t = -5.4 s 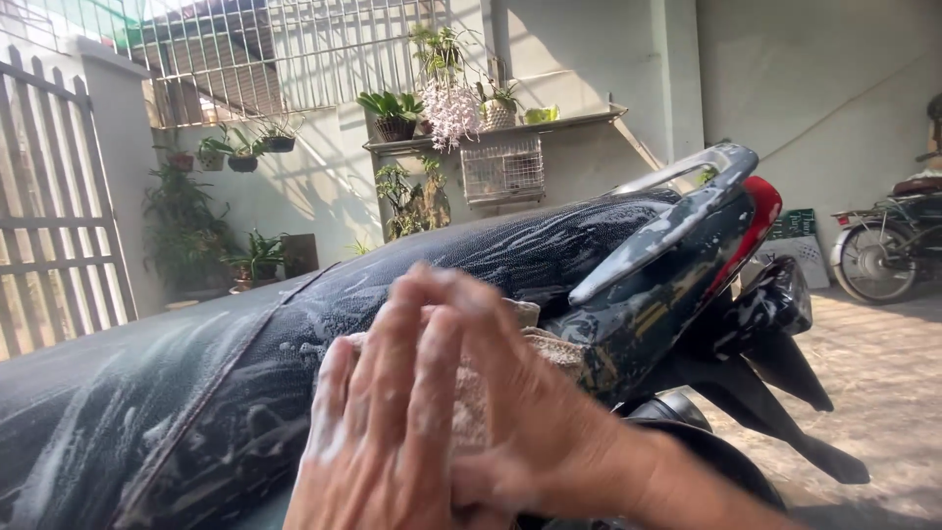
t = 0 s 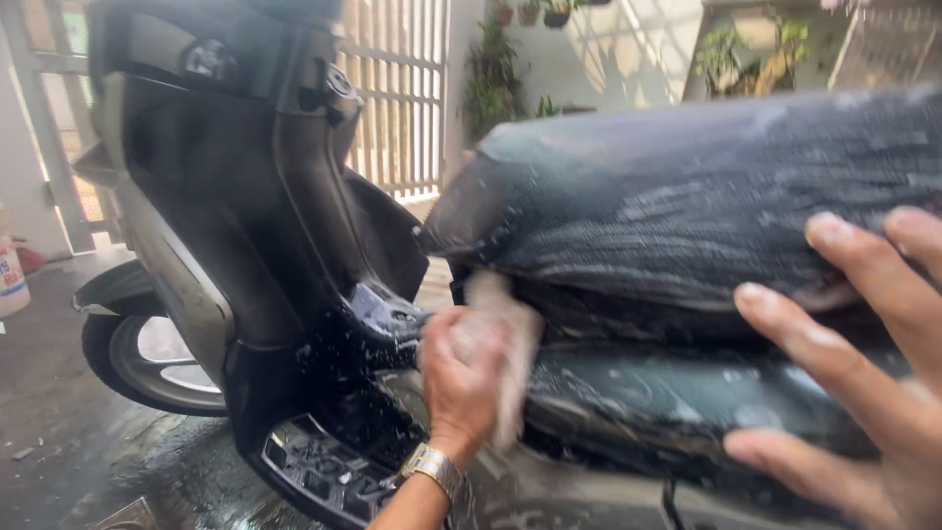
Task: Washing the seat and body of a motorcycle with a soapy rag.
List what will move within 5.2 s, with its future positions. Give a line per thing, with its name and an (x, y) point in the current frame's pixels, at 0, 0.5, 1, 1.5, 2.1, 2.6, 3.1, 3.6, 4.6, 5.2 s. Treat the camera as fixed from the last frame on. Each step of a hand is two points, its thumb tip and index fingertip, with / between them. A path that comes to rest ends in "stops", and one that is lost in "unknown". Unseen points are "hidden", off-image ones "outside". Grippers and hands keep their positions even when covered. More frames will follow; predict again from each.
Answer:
soapy beige rag: (497, 342) (461, 415) (406, 416) (498, 408) (441, 407) (432, 410) (498, 485) (417, 482) (414, 432) (416, 488)
left hand: (503, 329)/(463, 315) (468, 409)/(423, 397) (433, 413)/(381, 410) (501, 386)/(464, 358) (473, 404)/(422, 377) (446, 396)/(382, 370) (519, 466)/(468, 413) (398, 448)/(428, 463) (428, 408)/(401, 385) (411, 466)/(390, 454)
right hand: (729, 433)/(745, 291) (654, 410)/(675, 301) (631, 415)/(719, 351) (686, 410)/(853, 391) (630, 417)/(827, 374) (618, 437)/(811, 386) (596, 448)/(804, 420) (599, 452)/(796, 414) (614, 470)/(778, 424) (609, 446)/(707, 407)

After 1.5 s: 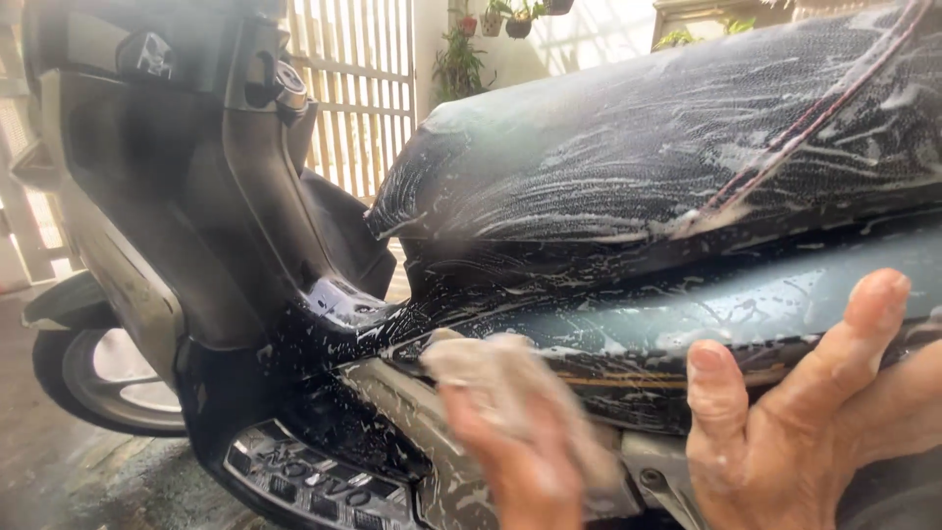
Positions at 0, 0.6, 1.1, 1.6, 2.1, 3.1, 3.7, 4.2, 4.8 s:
soapy beige rag: (515, 395) (453, 403) (443, 408) (522, 476) (429, 490) (422, 437) (427, 499) (613, 498) (481, 403)
left hand: (517, 371)/(475, 347) (487, 396)/(430, 375) (458, 390)/(387, 372) (542, 452)/(483, 405) (407, 456)/(437, 471) (436, 410)/(404, 391) (421, 475)/(397, 466) (626, 486)/(575, 431) (458, 376)/(424, 361)
right hand: (710, 371)/(878, 325) (649, 391)/(845, 316) (637, 415)/(831, 331) (616, 428)/(830, 364) (618, 433)/(819, 362) (636, 449)/(808, 368) (629, 425)/(720, 376) (660, 434)/(864, 376) (657, 433)/(908, 357)

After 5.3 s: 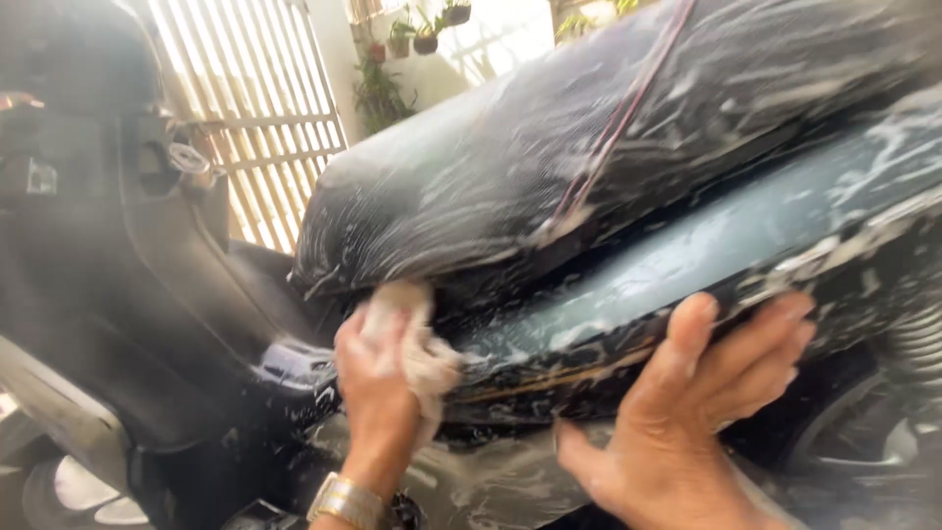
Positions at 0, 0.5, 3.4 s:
soapy beige rag: (412, 346) (576, 316) outside
left hand: (395, 312)/(377, 305) (612, 342)/(561, 281) unknown
right hand: (557, 421)/(709, 308) (637, 343)/(679, 301) outside

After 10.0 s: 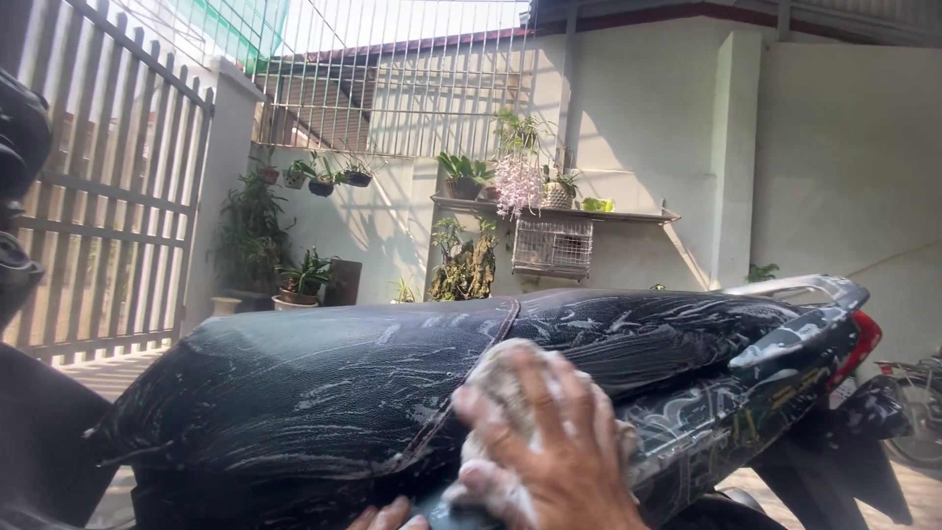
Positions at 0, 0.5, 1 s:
soapy beige rag: (527, 405) (697, 333) (542, 364)
right hand: (485, 464)/(490, 382) (668, 355)/(692, 291) (509, 358)/(556, 319)

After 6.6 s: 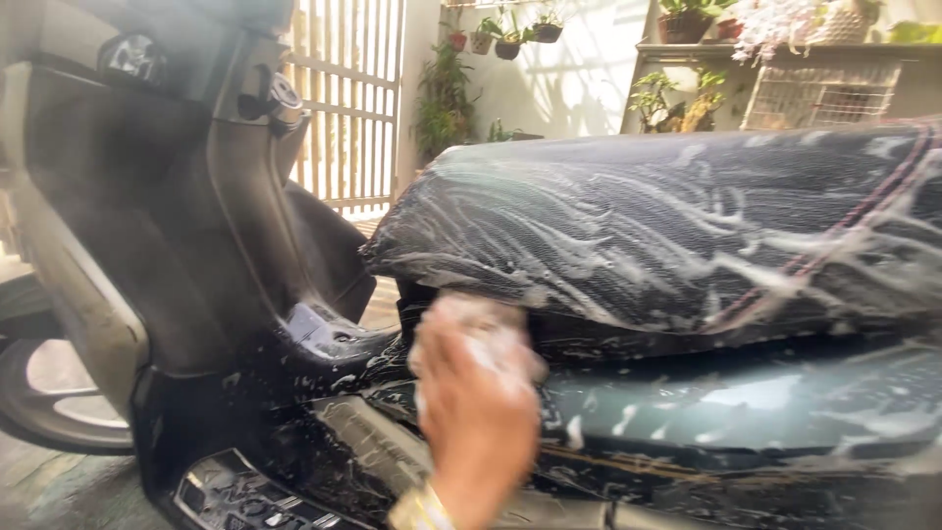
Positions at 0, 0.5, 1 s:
soapy beige rag: (483, 339) outside outside
left hand: (506, 336)/(461, 308) outside outside

